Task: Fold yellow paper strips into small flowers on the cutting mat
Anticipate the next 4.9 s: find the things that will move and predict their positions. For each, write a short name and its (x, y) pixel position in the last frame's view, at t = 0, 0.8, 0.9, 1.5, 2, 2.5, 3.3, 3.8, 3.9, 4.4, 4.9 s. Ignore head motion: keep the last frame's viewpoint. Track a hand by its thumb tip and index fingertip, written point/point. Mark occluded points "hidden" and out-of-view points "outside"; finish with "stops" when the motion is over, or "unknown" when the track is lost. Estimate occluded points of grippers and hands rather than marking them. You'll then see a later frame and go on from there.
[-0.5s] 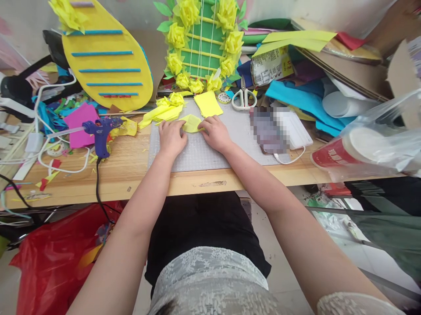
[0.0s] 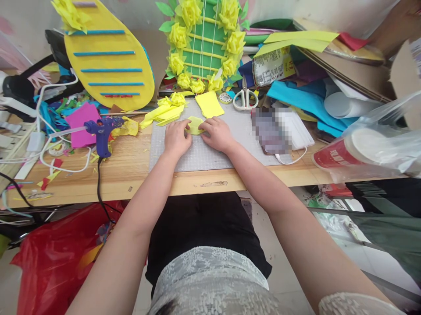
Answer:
left hand: (187, 134)/(192, 123) (190, 135)/(194, 121) (190, 134)/(193, 123) (189, 131)/(190, 123) (188, 132)/(189, 122) (190, 131)/(192, 128) (193, 129)/(196, 131) (197, 128)/(197, 131) (197, 129)/(197, 131) (192, 132)/(194, 129) (192, 133)/(184, 125)
right hand: (203, 134)/(198, 131) (212, 130)/(204, 129) (210, 131)/(203, 129) (204, 130)/(203, 124) (205, 129)/(203, 123) (205, 129)/(204, 125) (203, 127)/(204, 126) (201, 128)/(202, 127) (201, 129)/(202, 127) (210, 127)/(205, 124) (208, 129)/(207, 124)

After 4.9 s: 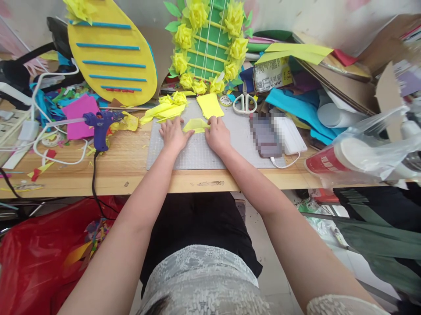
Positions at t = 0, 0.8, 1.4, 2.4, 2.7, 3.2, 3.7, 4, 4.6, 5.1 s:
yellow tissue paper piece: (196, 126) (205, 128) (207, 117) (198, 127) stops
left hand: (192, 132)/(184, 123) (196, 129)/(199, 118) (197, 128)/(199, 117) (191, 132)/(193, 128) (188, 130)/(190, 126) (188, 130)/(190, 122) (187, 129)/(190, 124) (188, 129)/(193, 129) stops
right hand: (208, 129)/(207, 124) (220, 121)/(219, 116) (208, 120)/(216, 115) (207, 132)/(202, 123) (205, 131)/(204, 122) (204, 128)/(204, 120) (205, 129)/(204, 124) (204, 127)/(204, 126) (201, 128)/(203, 128) (210, 129)/(206, 125)

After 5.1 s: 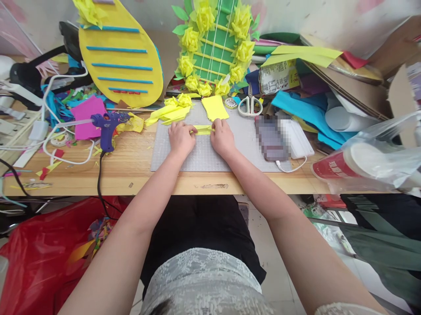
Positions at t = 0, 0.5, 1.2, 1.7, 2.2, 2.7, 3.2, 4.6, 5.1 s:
yellow tissue paper piece: (203, 129) (201, 130) (204, 131) (201, 133) (206, 126) (209, 124) (207, 129) (207, 129) (212, 124)
left hand: (192, 133)/(197, 134) (191, 134)/(197, 125) (196, 131)/(200, 130) (195, 134)/(198, 130) (203, 131)/(204, 129) (211, 129)/(208, 134) (210, 127)/(211, 129) (210, 128)/(209, 131) (207, 127)/(208, 131)
right hand: (215, 131)/(210, 127) (214, 133)/(206, 129) (212, 132)/(207, 129) (208, 133)/(206, 132) (208, 125)/(212, 116) (210, 120)/(216, 111) (207, 121)/(214, 114) (208, 120)/(213, 115) (214, 118)/(223, 114)

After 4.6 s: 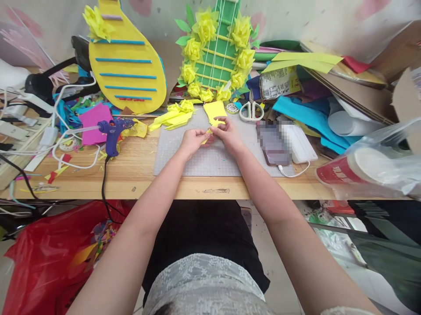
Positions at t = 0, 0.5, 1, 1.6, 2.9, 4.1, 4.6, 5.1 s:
yellow tissue paper piece: hidden hidden hidden hidden (214, 112) (204, 134) stops
left hand: (212, 133)/(211, 136) (209, 132)/(210, 136) (209, 127)/(208, 136) (209, 135)/(207, 139) (189, 129)/(184, 116) (192, 136)/(190, 125) (192, 135)/(187, 121) (192, 136)/(190, 129)
right hand: (210, 126)/(215, 120) (216, 123)/(225, 119) (217, 124)/(227, 121) (220, 121)/(228, 120) (214, 124)/(210, 120) (214, 134)/(215, 124) stops

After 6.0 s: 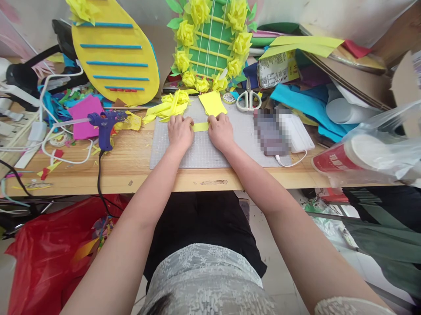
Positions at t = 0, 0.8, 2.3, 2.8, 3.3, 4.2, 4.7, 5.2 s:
yellow tissue paper piece: (201, 127) (200, 127) (196, 133) (203, 122) (198, 118) stops
left hand: (189, 127)/(194, 126) (199, 129)/(193, 126) (191, 123)/(193, 120) (193, 129)/(189, 115) (196, 129)/(192, 116) (192, 130)/(193, 123) (192, 132)/(193, 132) (191, 133)/(193, 132)
right hand: (213, 125)/(208, 123) (213, 125)/(203, 123) (200, 126)/(196, 130) (216, 123)/(209, 115) (204, 128)/(201, 122) (205, 131)/(201, 132) (200, 134)/(198, 134) (198, 130)/(201, 131)

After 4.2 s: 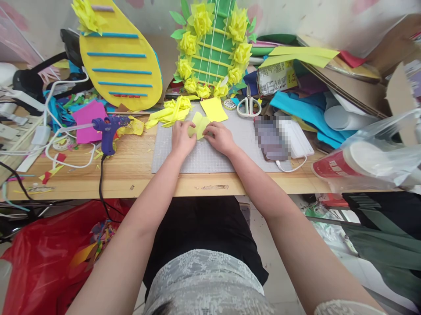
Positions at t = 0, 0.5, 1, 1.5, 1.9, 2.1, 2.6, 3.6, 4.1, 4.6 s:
left hand: (193, 135)/(195, 127) (193, 136)/(194, 137) (192, 138)/(194, 137) (192, 138)/(194, 135) (196, 136)/(195, 136) (196, 136)/(196, 136) (196, 136)/(194, 135) (192, 139)/(196, 128) (198, 137)/(201, 138) (199, 134)/(204, 128)
right hand: (207, 135)/(202, 136) (201, 139)/(199, 138) (199, 135)/(202, 135) (200, 134)/(202, 135) (200, 134)/(201, 134) (205, 132)/(203, 130) (201, 137)/(200, 132) (202, 132)/(200, 118) (209, 128)/(206, 114) (212, 135)/(207, 125)

